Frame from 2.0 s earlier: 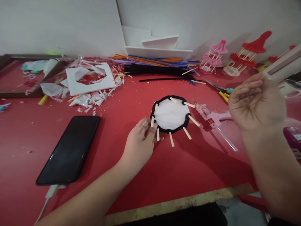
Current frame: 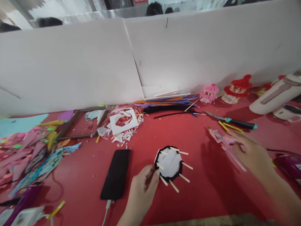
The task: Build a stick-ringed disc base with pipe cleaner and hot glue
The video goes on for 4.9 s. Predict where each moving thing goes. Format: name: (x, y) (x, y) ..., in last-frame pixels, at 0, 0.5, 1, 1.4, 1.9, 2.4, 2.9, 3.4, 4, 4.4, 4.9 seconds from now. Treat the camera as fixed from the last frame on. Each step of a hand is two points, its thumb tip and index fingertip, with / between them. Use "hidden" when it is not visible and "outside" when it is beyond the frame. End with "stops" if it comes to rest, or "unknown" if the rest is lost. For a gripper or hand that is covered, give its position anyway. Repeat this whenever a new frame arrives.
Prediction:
white disc base with black rim and wooden sticks: (169, 163) (175, 181) (170, 173) (169, 171) (158, 164) (122, 152) (152, 161) (159, 167) (166, 168) (163, 166) (159, 162)
left hand: (161, 170)/(162, 174) (165, 181)/(168, 185) (160, 177)/(161, 186) (158, 177)/(160, 184) (149, 172)/(150, 171) (119, 166)/(113, 168) (143, 171)/(139, 167) (148, 175)/(150, 171) (153, 178)/(156, 175) (153, 173)/(155, 175) (152, 170)/(152, 171)
right hand: (234, 142)/(225, 131) (171, 172)/(170, 172) (184, 134)/(186, 139) (181, 137)/(180, 141) (176, 138)/(177, 141) (183, 144)/(182, 147) (175, 149)/(170, 136) (174, 134)/(173, 142) (169, 154)/(170, 154) (183, 133)/(185, 139) (172, 153)/(166, 144)

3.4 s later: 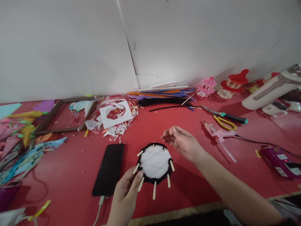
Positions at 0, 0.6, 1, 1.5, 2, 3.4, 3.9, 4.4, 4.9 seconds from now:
white disc base with black rim and wooden sticks: (155, 162) (162, 164) (159, 161) (155, 157) (152, 155) (165, 145) (166, 150) (167, 153) (164, 151)
black pipe cleaner: (169, 107) (169, 107) (169, 107) (169, 107) (169, 107) (198, 163) (196, 168) (197, 169) (200, 164)
left hand: (144, 171)/(146, 167) (149, 174)/(152, 171) (148, 169)/(150, 170) (147, 165)/(147, 166) (142, 164)/(139, 159) (159, 155)/(158, 152) (157, 157)/(158, 154) (158, 156)/(161, 161) (156, 155)/(158, 152)
right hand: (172, 129)/(170, 137) (166, 150)/(167, 149) (181, 128)/(183, 134) (168, 148)/(162, 139) (176, 126)/(171, 115) (177, 139)/(177, 148) (177, 146)/(179, 153) (177, 148)/(179, 155) (179, 139)/(176, 128)

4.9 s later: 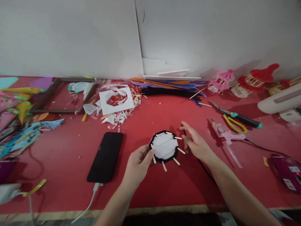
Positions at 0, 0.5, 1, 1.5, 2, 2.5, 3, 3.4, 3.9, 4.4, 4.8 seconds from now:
white disc base with black rim and wooden sticks: (164, 146) (167, 146) (168, 148) (168, 149) (170, 153) (170, 153) (170, 151) (171, 148) (171, 150) (174, 149) (175, 149)
black pipe cleaner: (201, 164) (181, 148) (213, 154) (209, 149) (213, 158) (211, 156) (211, 154) (215, 157) (202, 172) (200, 165) hidden
pink hot glue gun: (225, 136) (225, 136) (225, 136) (225, 136) (225, 136) (225, 136) (225, 136) (225, 136) (225, 136) (239, 149) (195, 166)
left hand: (155, 149)/(157, 146) (160, 151)/(162, 147) (165, 156)/(166, 151) (164, 153)/(167, 151) (167, 158)/(169, 156) (166, 158)/(168, 160) (167, 156)/(170, 154) (168, 155)/(172, 155) (163, 155)/(165, 153) (165, 154)/(161, 152) (166, 156)/(164, 155)
right hand: (182, 135)/(179, 124) (185, 150)/(176, 149) (174, 151)/(168, 149) (172, 153)/(167, 152) (172, 152)/(168, 152) (171, 152)/(167, 152) (170, 151)/(170, 153) (172, 156)/(172, 161) (237, 132)/(230, 123) (231, 151)/(227, 144) (202, 165)/(197, 161)

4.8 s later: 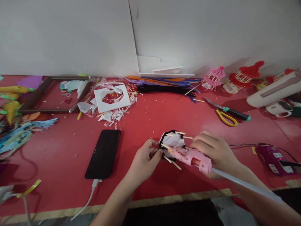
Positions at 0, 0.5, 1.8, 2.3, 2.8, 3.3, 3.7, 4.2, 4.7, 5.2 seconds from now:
black pipe cleaner: hidden hidden (184, 156) (190, 154) (176, 148) (213, 158) (211, 158) (203, 150) (203, 151) (210, 158)
pink hot glue gun: (190, 158) (187, 158) (189, 151) (214, 132) stops
left hand: (163, 150)/(160, 149) (162, 149)/(160, 149) (163, 151)/(160, 150) (158, 146)/(155, 145) (161, 147)/(158, 146) (159, 149)/(157, 149) (161, 151)/(158, 150) (163, 152)/(159, 152) (161, 151)/(159, 152) (160, 151)/(158, 149)
right hand: (197, 156)/(192, 152) (194, 157)/(193, 157) (194, 151)/(190, 147) (224, 134)/(215, 129) (185, 148)/(176, 147) (173, 152)/(166, 149) (168, 145)/(167, 148) (166, 148)/(167, 149) (165, 147)/(166, 148) (167, 145)/(165, 144)

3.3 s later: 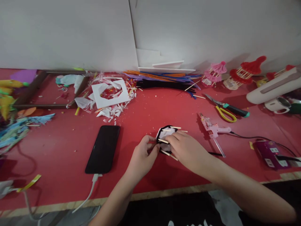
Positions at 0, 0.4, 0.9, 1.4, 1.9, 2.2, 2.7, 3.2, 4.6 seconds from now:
white disc base with black rim and wooden sticks: (166, 138) (166, 139) (166, 140) (167, 139) (167, 137) (168, 136) (168, 137) (170, 138) (170, 145)
black pipe cleaner: (212, 153) (210, 152) (202, 145) (202, 146) (209, 153) (208, 154) (206, 146) (209, 150) (206, 144)
left hand: (159, 145)/(157, 144) (160, 146)/(157, 146) (162, 147)/(159, 148) (160, 146)/(158, 147) (159, 146)/(158, 144) (161, 147)/(158, 147) (162, 147)/(158, 137) (164, 150)/(161, 141) (161, 146)/(164, 146)
right hand: (172, 147)/(165, 144) (168, 141)/(166, 143) (166, 143)/(166, 144) (165, 142)/(165, 143) (167, 140)/(165, 140) (166, 139)/(165, 140) (169, 138)/(166, 139) (171, 137)/(165, 137) (165, 141)/(166, 143)

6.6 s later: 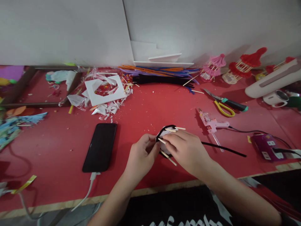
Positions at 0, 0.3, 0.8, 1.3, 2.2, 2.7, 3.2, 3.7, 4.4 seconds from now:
black pipe cleaner: (206, 144) (206, 145) (176, 144) (189, 149) hidden hidden hidden hidden hidden
pink hot glue gun: (211, 124) (211, 124) (211, 124) (208, 117) (181, 152) (179, 151) (181, 150) (183, 146) (184, 143)
left hand: (160, 143)/(160, 142) (160, 143)/(158, 142) (156, 139)/(155, 139) (155, 139)/(155, 138) (156, 140)/(155, 140) (159, 140)/(156, 141) stops
right hand: (166, 139)/(163, 142) (163, 143)/(164, 149) (192, 153)/(184, 151) (214, 123)/(210, 117) (187, 142)/(185, 144) (183, 146)/(184, 145) (184, 146)/(187, 147) (188, 142)/(188, 143) (192, 142)/(192, 143)

